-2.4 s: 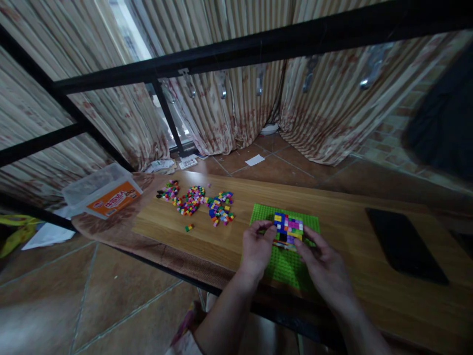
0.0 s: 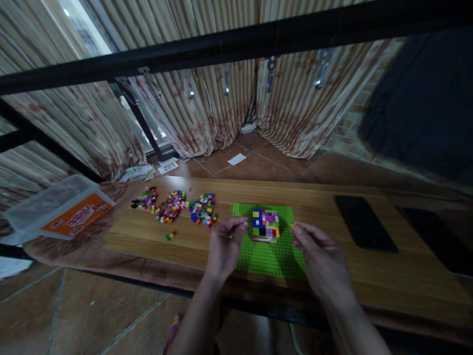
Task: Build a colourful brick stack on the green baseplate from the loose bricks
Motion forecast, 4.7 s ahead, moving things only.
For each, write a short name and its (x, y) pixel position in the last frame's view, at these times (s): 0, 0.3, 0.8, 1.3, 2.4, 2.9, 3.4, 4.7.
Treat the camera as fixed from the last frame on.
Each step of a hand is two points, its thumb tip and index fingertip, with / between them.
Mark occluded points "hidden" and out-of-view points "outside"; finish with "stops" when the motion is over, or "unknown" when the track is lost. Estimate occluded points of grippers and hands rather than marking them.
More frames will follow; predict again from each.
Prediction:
small pink brick: (245, 226) (246, 222) (254, 220) (253, 220) (255, 220) stops
small yellow brick: (293, 225) (290, 227) (289, 227) (288, 227) (269, 226) (266, 225) hidden hidden
left hand: (248, 225)/(249, 221) (248, 224)/(253, 221) (254, 223)/(260, 221) (252, 223)/(256, 219) (258, 218)/(254, 215) (259, 218)/(255, 215) (258, 218)/(256, 216) (211, 208)/(213, 209)
right hand: (294, 228)/(294, 225) (291, 228)/(290, 227) (290, 229)/(288, 228) (290, 229)/(288, 229) (274, 230)/(269, 226) (269, 224)/(267, 225) (267, 226)/(265, 229) (287, 218)/(286, 216)

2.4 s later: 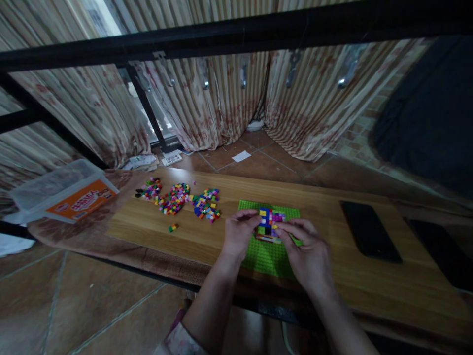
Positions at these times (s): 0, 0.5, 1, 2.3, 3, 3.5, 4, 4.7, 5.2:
left hand: (263, 217)/(259, 214) (264, 217)/(260, 214) (264, 217)/(261, 215) (215, 203)/(217, 204) (259, 228)/(259, 221) (258, 225)/(261, 222) (263, 224)/(269, 222) (266, 218)/(264, 213) (267, 220)/(262, 209)
right hand: (280, 230)/(274, 226) (274, 224)/(272, 225) (272, 226)/(269, 228) (294, 220)/(292, 217) (296, 220)/(292, 218) (296, 220)/(291, 218) (298, 220)/(292, 218) (295, 221)/(291, 218) (280, 225)/(280, 218)

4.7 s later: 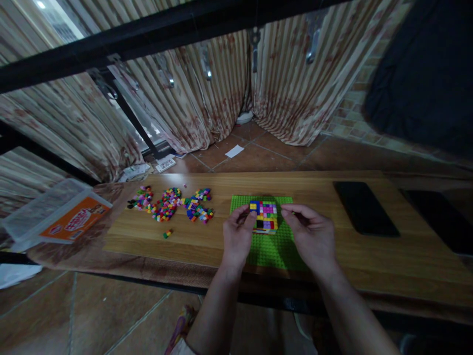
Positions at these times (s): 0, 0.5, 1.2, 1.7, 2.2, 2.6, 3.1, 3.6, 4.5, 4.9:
left hand: (256, 212)/(254, 207) (257, 214)/(252, 203) (203, 216)/(206, 210) (198, 222)/(202, 217) (200, 218)/(202, 217) (243, 223)/(242, 223) (251, 222)/(250, 221) (255, 224)/(252, 221) (254, 214)/(251, 217) (254, 215)/(251, 218)
right hand: (284, 211)/(280, 209) (271, 217)/(270, 209) (274, 215)/(273, 211) stops

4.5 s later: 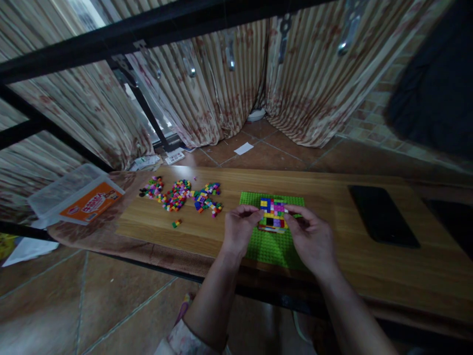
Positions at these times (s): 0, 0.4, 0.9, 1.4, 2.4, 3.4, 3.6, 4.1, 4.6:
blue brick: hidden hidden hidden hidden hidden (258, 214) (275, 221) (277, 223) (291, 214)
blue brick: hidden hidden hidden hidden hidden (253, 214) (269, 221) (271, 224) (242, 216)
left hand: (266, 211)/(261, 213) (266, 212)/(261, 215) (194, 211)/(197, 208) (200, 214)/(201, 211) (198, 209)/(200, 205) (257, 223)/(251, 200) (274, 229)/(269, 204) (275, 228)/(274, 218) (244, 220)/(244, 212)
right hand: (287, 215)/(283, 208) (287, 216)/(282, 208) (291, 214)/(288, 209) (288, 213)/(287, 209) (288, 213)/(286, 210) (276, 226)/(274, 212) (275, 228)/(271, 217) (278, 226)/(274, 221) (295, 217)/(290, 209)

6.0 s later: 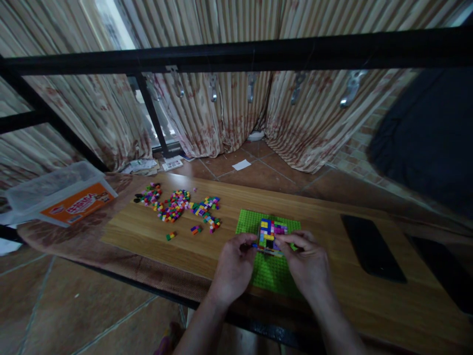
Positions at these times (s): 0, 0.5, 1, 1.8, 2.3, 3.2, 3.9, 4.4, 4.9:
blue brick: (254, 246) (257, 241) (270, 246) (285, 240) (281, 239) (281, 242) (281, 242) hidden hidden
purple brick: (197, 229) (197, 229) (197, 229) (197, 229) (197, 229) (197, 229) (224, 235) (254, 243) (273, 251)
orange brick: (195, 233) (195, 233) (195, 233) (195, 233) (195, 233) (195, 233) (224, 240) (253, 247) (268, 253)
left hand: (256, 249)/(261, 238) (260, 243)/(260, 237) (272, 246)/(269, 233) (255, 240)/(252, 233) (263, 247)/(263, 237) (215, 241)/(220, 237) (194, 234)/(197, 231) (256, 250)/(258, 240) (271, 253)/(267, 232)
right hand: (278, 239)/(275, 238) (295, 235)/(293, 231) (271, 255)/(266, 239) (289, 243)/(284, 239) (287, 242)/(281, 241) (300, 240)/(300, 237) (297, 237)/(297, 234) (276, 248)/(272, 239) (274, 255)/(270, 252)

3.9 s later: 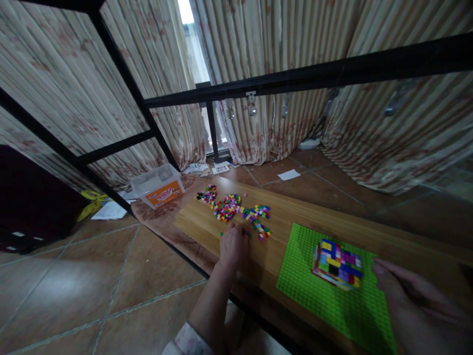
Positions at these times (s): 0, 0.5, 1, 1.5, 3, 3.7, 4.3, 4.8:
purple brick: (280, 244) (321, 261) (347, 277) (350, 279) (334, 258) (334, 259) (338, 258) (339, 257)
orange brick: (279, 248) (316, 265) (336, 278) (341, 285) (307, 267) (310, 268) hidden hidden
left hand: (245, 235)/(247, 233) (321, 269)/(324, 259) (342, 278)/(337, 254) (344, 288)/(347, 266) (305, 271)/(319, 255) (309, 271)/(324, 254) (312, 273)/(332, 259) (305, 275)/(329, 257)
right hand: (380, 271)/(377, 267) (349, 275)/(342, 263) (346, 283)/(339, 277) (350, 282)/(344, 281) (339, 267)/(328, 258) (343, 267)/(341, 255) (344, 261)/(343, 257) (341, 259)/(341, 256)

